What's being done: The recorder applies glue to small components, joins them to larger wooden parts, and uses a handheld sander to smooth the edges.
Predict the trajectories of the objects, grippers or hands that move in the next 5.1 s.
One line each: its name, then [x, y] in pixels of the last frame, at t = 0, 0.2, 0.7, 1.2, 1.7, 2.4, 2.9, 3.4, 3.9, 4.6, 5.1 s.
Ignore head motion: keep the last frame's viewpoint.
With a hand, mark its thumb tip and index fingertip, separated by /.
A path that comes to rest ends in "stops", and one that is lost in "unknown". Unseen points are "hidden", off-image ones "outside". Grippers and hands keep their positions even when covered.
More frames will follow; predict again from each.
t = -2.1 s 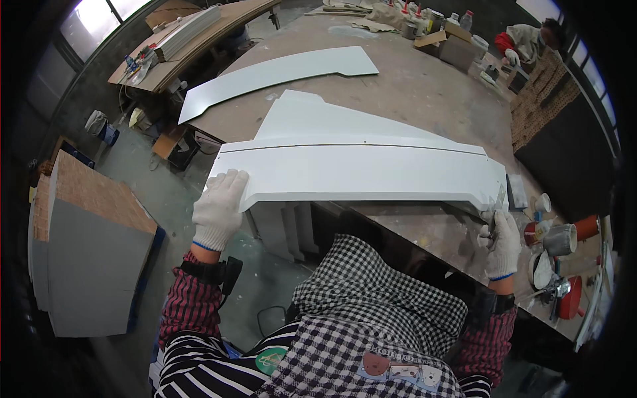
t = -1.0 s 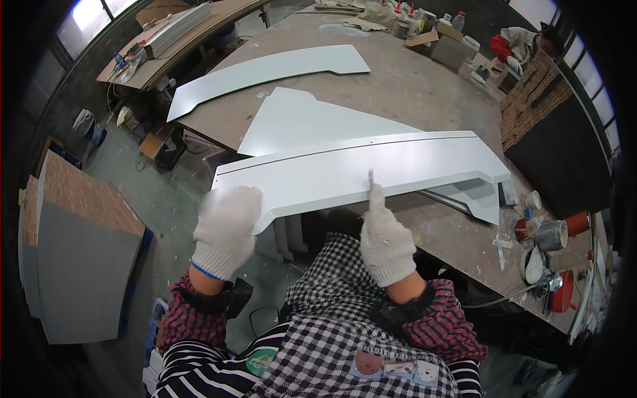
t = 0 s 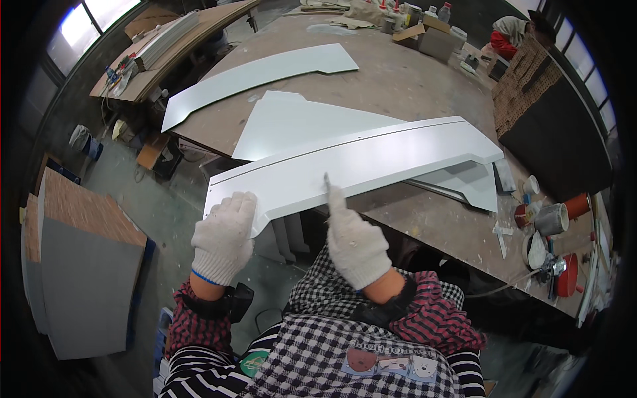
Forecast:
long white panel with a dark groove: [350, 163] [353, 163] [349, 164] [354, 163] [350, 165] [361, 164] [367, 163] [366, 162] [352, 163] [368, 151] [364, 150]
thin metal scraper blade: [326, 182] [319, 189] [406, 160] [340, 185] [412, 165] [302, 200] [458, 157] [404, 162] [363, 171] [423, 219] [520, 241]
left hand: [244, 230]/[248, 200] [245, 229]/[249, 200] [243, 228]/[248, 203] [243, 233]/[250, 204] [248, 234]/[251, 203] [242, 233]/[249, 208] [239, 229]/[247, 202] [239, 229]/[246, 203] [247, 231]/[252, 206] [218, 204]/[233, 178] [218, 186]/[231, 159]
right hand: [333, 228]/[334, 186] [334, 225]/[332, 189] [399, 194]/[411, 163] [351, 218]/[352, 185] [405, 193]/[411, 163] [320, 233]/[316, 199] [449, 184]/[458, 160] [400, 201]/[408, 168] [368, 206]/[369, 175] [435, 235]/[435, 216] [492, 232]/[499, 220]

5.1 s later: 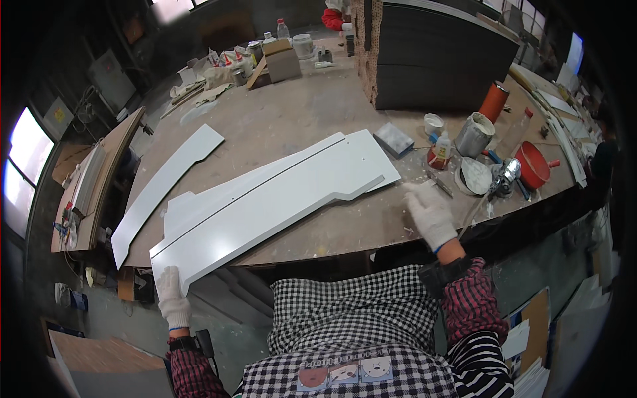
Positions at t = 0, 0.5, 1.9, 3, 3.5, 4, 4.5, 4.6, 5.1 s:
long white panel with a dark groove: [267, 202] [265, 202] [430, 148] [321, 268] [322, 271] [322, 270] [342, 266] [271, 282] [323, 266]
left hand: [175, 293]/[171, 269] [176, 299]/[175, 276] [305, 281]/[280, 267] [309, 282]/[304, 271] [313, 280]/[306, 266] [304, 282]/[280, 254] [352, 273]/[355, 246] [356, 270]/[362, 247] [345, 265]/[347, 252]
right hand: [408, 198]/[409, 182] [341, 174]/[332, 190] [605, 152]/[589, 123] [353, 263]/[346, 247] [357, 271]/[348, 256] [353, 270]/[346, 254] [342, 272]/[338, 258] [342, 271]/[339, 257] [331, 270]/[330, 258]

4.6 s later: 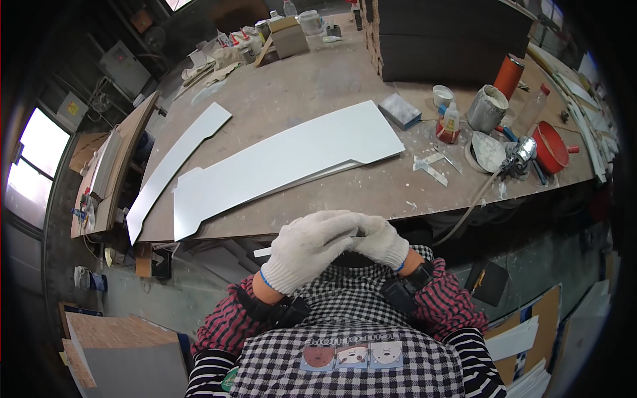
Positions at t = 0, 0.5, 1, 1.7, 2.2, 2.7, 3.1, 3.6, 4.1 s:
long white panel with a dark groove: [265, 252] [317, 237] stops
small white glue bottle: [451, 118] [451, 118] [451, 118] [451, 118] [451, 118] [451, 118] [447, 112] [466, 99] [374, 214]
left hand: [347, 243]/[354, 218] [335, 236]/[338, 224] [307, 204]/[312, 198] [320, 243]/[320, 226] [318, 244]/[315, 229] [321, 244]/[318, 234] [322, 243]/[317, 230] stops
right hand: [339, 244]/[337, 230] [327, 243]/[328, 231] [322, 240]/[319, 225] [340, 240]/[337, 212] [334, 238]/[329, 220] [460, 126]/[468, 118] [444, 113]/[453, 112] [454, 102]/[462, 99] [385, 232]/[378, 207]

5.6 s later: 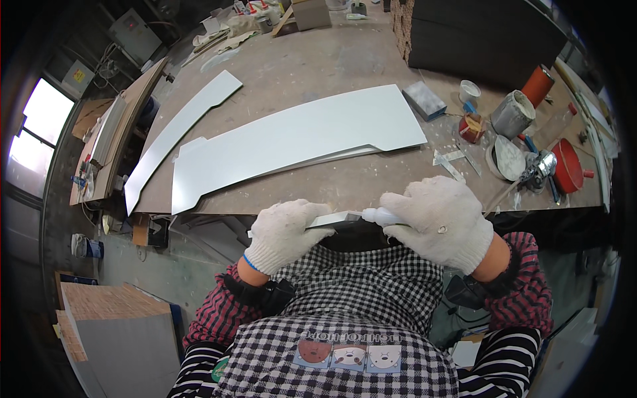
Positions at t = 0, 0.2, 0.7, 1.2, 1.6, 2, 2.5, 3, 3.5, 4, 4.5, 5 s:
long white panel with a dark groove: [322, 221] [322, 220] [321, 222] [321, 222] [320, 222] [320, 221] [319, 220] [324, 221] [322, 221] [350, 217] [361, 218] [363, 221]
small white glue bottle: [383, 216] [380, 213] [374, 205] [373, 205] [382, 203] [378, 208] [377, 208] [399, 191] [392, 188] [409, 197] [412, 205] [406, 209]
left hand: [328, 231]/[327, 212] [329, 231]/[328, 212] [328, 232]/[326, 211] [327, 233]/[326, 211] [328, 232]/[325, 212] [326, 234]/[323, 212] [326, 232]/[323, 210] [333, 233]/[327, 205] [337, 233]/[327, 204] [332, 228]/[351, 217] [323, 230]/[352, 213] [320, 229]/[359, 208]
right hand: [393, 229]/[394, 212] [391, 225]/[398, 209] [386, 209]/[394, 197] [386, 206]/[395, 197] [393, 214]/[398, 199] [388, 216]/[394, 201] [386, 211]/[395, 201] [384, 205]/[386, 185] [368, 201]/[378, 185] [384, 207]/[388, 195] [384, 215]/[387, 203] [379, 219]/[383, 208]

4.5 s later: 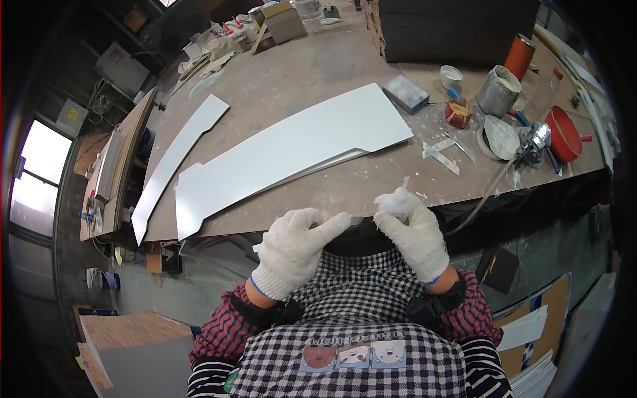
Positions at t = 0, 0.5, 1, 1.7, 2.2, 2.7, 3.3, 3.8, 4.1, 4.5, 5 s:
long white panel with a dark groove: [353, 223] [356, 225] [331, 227] [336, 227] [333, 227] [333, 226] [260, 248] [322, 229] [318, 230] [317, 232] [322, 230]
small white glue bottle: [397, 204] [392, 208] [389, 209] [375, 202] [373, 204] [391, 202] [396, 203] [386, 213] [374, 212] [351, 208] [359, 206]
left hand: [317, 239]/[343, 219] [315, 239]/[350, 213] [330, 237]/[316, 179] unknown
right hand: [376, 216]/[379, 204] [372, 221]/[376, 209] [368, 224]/[372, 209] [352, 214]/[365, 196] [352, 212]/[364, 196] [369, 207]/[381, 194] [373, 211]/[383, 198] [368, 219]/[377, 203] [355, 219]/[362, 204] [333, 218]/[348, 204] [337, 212]/[350, 198]

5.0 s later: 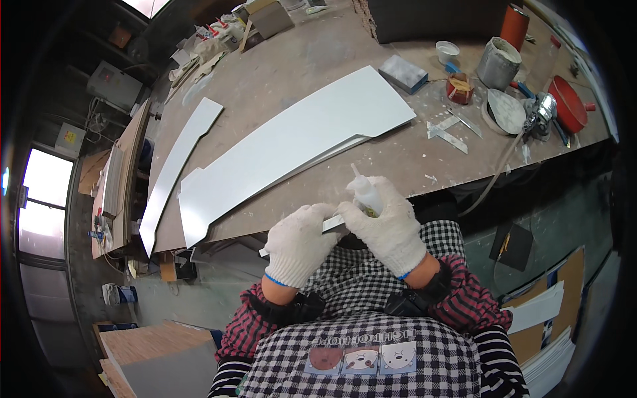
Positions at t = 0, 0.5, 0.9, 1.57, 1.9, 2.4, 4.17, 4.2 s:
long white panel with a dark groove: [330, 224] [336, 223] [339, 220] [326, 211] [347, 216] [345, 221] [325, 228] [328, 227]
small white glue bottle: [366, 196] [372, 194] [376, 194] [376, 193] [383, 190] stops
left hand: [339, 228]/[331, 213] [341, 231]/[333, 214] [345, 230]/[336, 215] [343, 215]/[338, 194] [348, 210]/[338, 201] [355, 203]/[341, 204] [321, 223]/[316, 194] [324, 236]/[320, 205]
right hand: [344, 205]/[356, 188] [349, 206]/[358, 187] [352, 205]/[358, 186] [349, 202]/[355, 187] [356, 192]/[359, 182] stops

